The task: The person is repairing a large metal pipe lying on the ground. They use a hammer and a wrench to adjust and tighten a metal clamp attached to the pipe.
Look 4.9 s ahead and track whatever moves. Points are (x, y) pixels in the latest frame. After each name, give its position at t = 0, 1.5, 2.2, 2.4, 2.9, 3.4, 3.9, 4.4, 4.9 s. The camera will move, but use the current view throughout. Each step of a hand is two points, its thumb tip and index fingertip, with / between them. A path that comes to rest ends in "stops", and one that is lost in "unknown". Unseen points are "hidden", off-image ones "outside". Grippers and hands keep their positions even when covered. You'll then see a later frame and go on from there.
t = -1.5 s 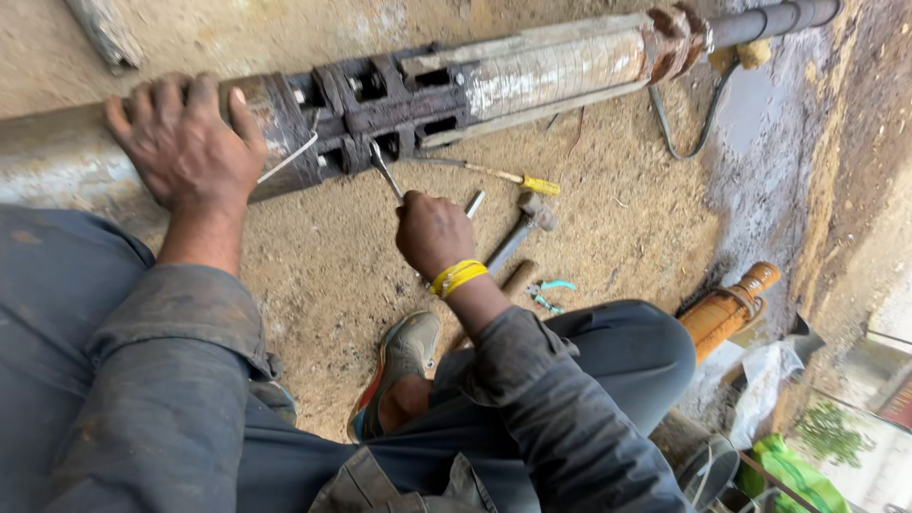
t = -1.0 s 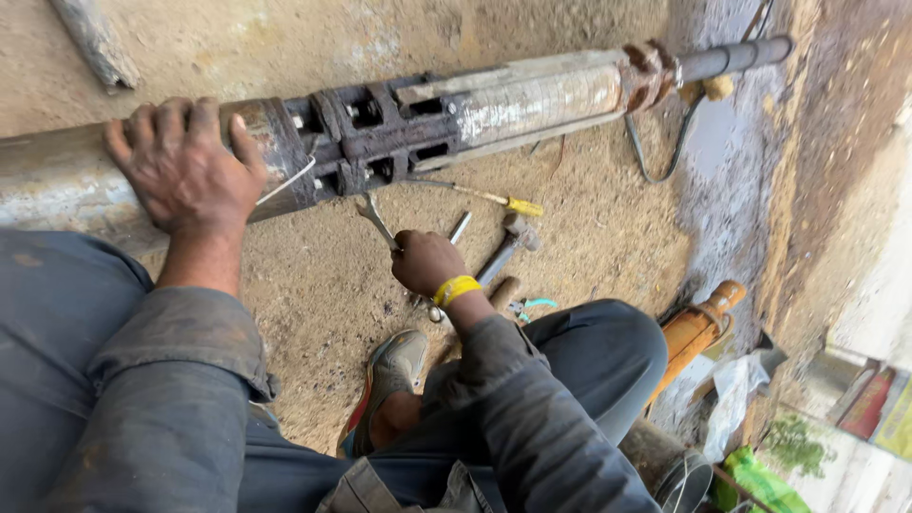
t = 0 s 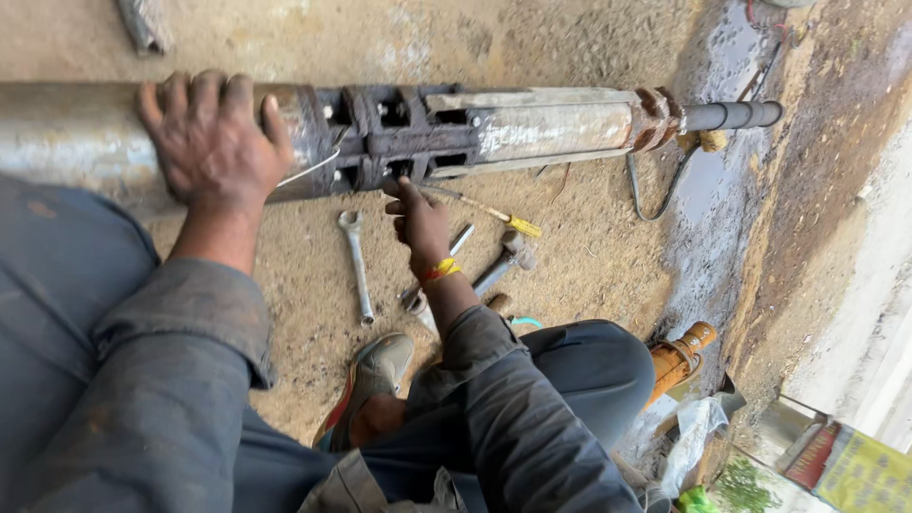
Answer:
left hand: (268, 108)/(230, 94) (253, 100)/(217, 84) (249, 97)/(212, 76) (250, 103)/(216, 85) (252, 97)/(217, 83) (249, 94)/(218, 89) (247, 101)/(218, 86) (251, 104)/(221, 92) (258, 102)/(224, 90)
right hand: (396, 182)/(382, 196) (379, 165)/(375, 183) (374, 160)/(373, 171) (378, 163)/(376, 184) (378, 160)/(380, 184) (378, 157)/(382, 181) (384, 157)/(386, 181) (383, 166)/(383, 179) (386, 168)/(385, 185)

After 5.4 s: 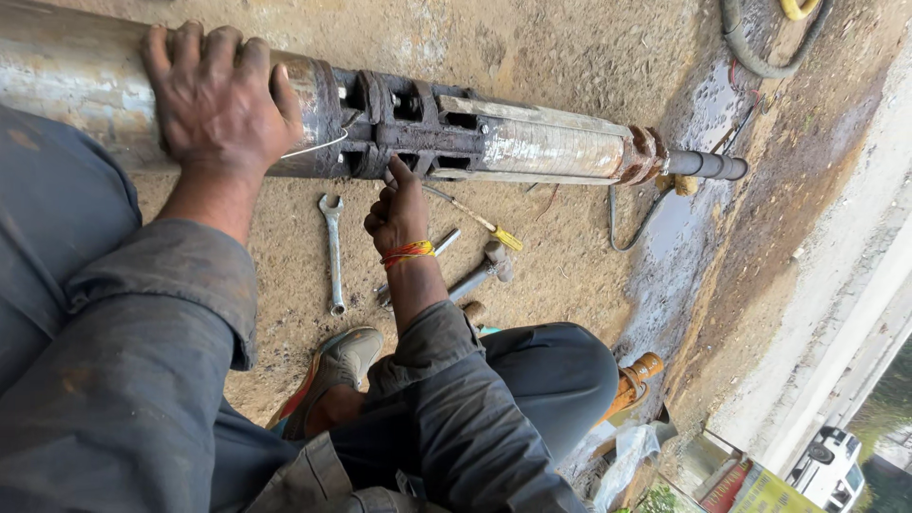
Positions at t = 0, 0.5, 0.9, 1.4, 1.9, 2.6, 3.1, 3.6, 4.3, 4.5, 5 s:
left hand: (273, 78)/(246, 61) (271, 79)/(245, 59) (275, 71)/(247, 60) (286, 63)/(246, 44) (287, 64)/(250, 48) (288, 61)/(253, 39) stops

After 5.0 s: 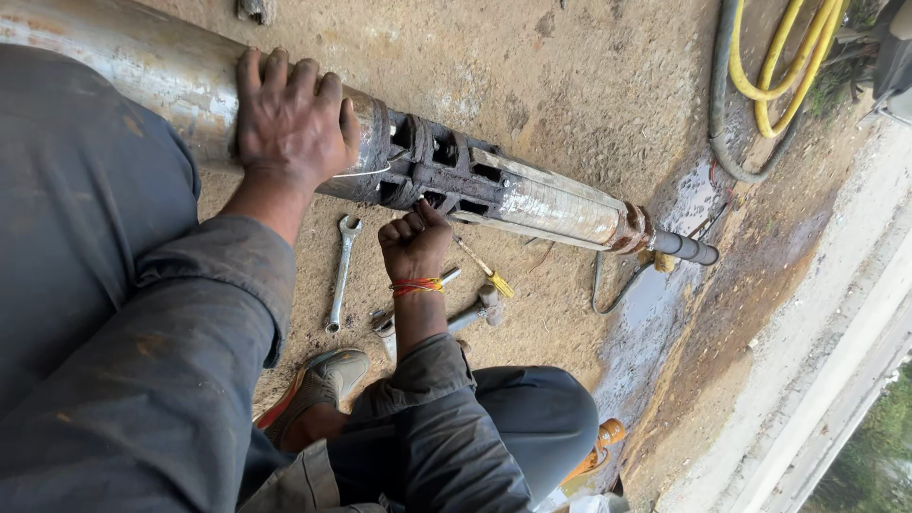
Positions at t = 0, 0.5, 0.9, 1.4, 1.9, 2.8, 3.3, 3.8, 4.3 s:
left hand: (356, 102)/(324, 77) (359, 99)/(327, 68) (359, 99)/(326, 71) (359, 96)/(326, 70) (362, 94)/(325, 68) (362, 84)/(326, 62) (364, 91)/(329, 65) stops

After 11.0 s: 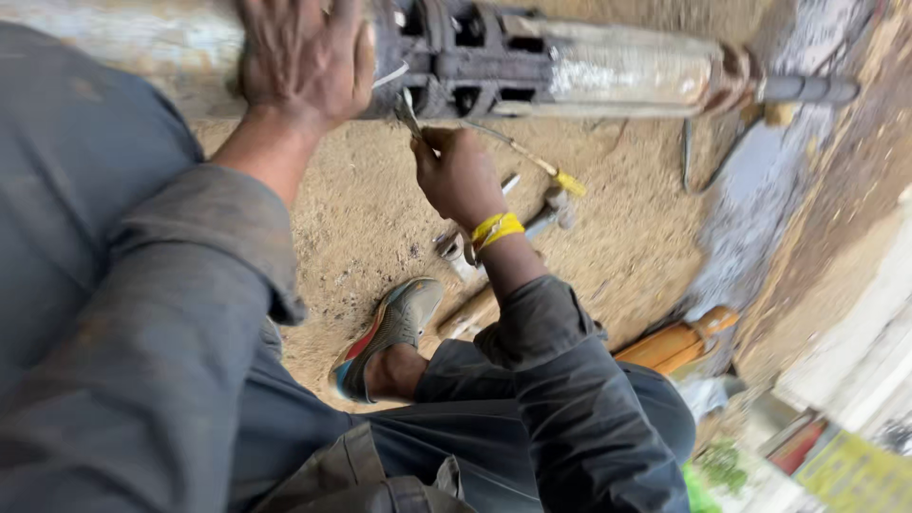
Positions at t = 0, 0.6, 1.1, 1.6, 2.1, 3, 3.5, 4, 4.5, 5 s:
silver combination wrench: (435, 160) (429, 186) (421, 184) (421, 183) (422, 194) (426, 194) (433, 192) (431, 192) (431, 190) (418, 191)
metal-handled hammer: (542, 219) (542, 219) (544, 238) (611, 342) (528, 332) (479, 312) (621, 271) (554, 232) (574, 362) (507, 293)
left hand: (374, 45)/outside (441, 207)/(423, 202) (454, 200)/(415, 205) (454, 196)/(416, 205) (451, 197)/(415, 212) (442, 198)/(428, 211) (418, 171)/(414, 198) (434, 168)/(417, 198) (440, 175)/(422, 198) (439, 178)/(418, 194)
right hand: (417, 146)/(418, 150) (493, 253)/(511, 255) (522, 224)/(532, 234) (507, 329)/(498, 335) (446, 347)/(440, 351) (423, 341)/(426, 319) (557, 339)/(552, 330) (509, 332)/(508, 323) (501, 387)/(495, 366) (450, 328)/(443, 337)

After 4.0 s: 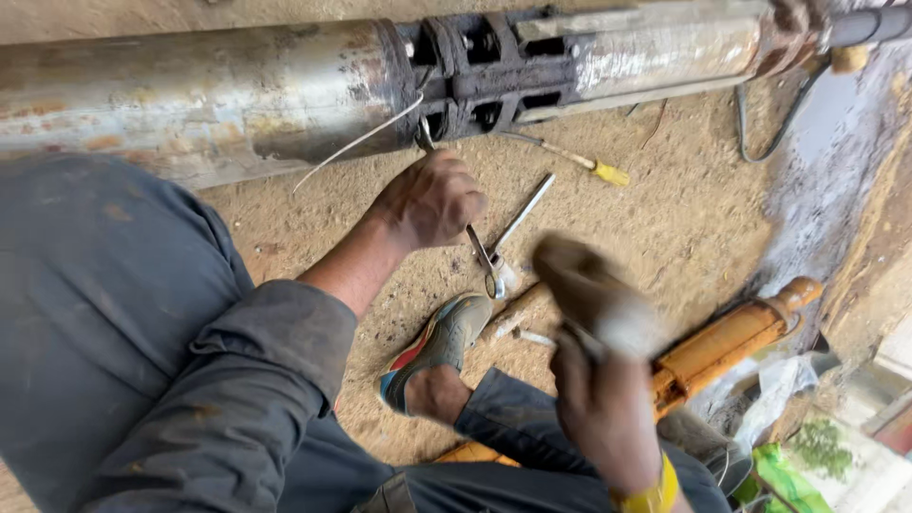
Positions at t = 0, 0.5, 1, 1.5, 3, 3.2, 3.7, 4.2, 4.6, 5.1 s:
silver combination wrench: (460, 211) (461, 208) (447, 211) (458, 211) (462, 209) (451, 211) (468, 210) (467, 260) (424, 226) (475, 195)
metal-handled hammer: (593, 322) (634, 428) (549, 337) (589, 415) (568, 331) (562, 333) (487, 328) (662, 351) (704, 325) (641, 297)
left hand: (461, 186)/(447, 219) (468, 191)/(452, 218) (467, 195)/(448, 215) (499, 204)/(452, 217) (495, 202)/(453, 217) (487, 204)/(449, 216) (481, 193)/(452, 219) (526, 236)/(508, 224) (432, 205)/(439, 226) (458, 174)/(484, 193)
right hand: (559, 355)/(557, 344) (556, 409)/(548, 385) (496, 346)/(491, 355) (528, 389)/(521, 379) (549, 366)/(530, 384) (529, 368)/(510, 375) (485, 378)/(487, 349) (625, 393)/(587, 393) (593, 369)/(558, 374) (596, 349)/(560, 357)

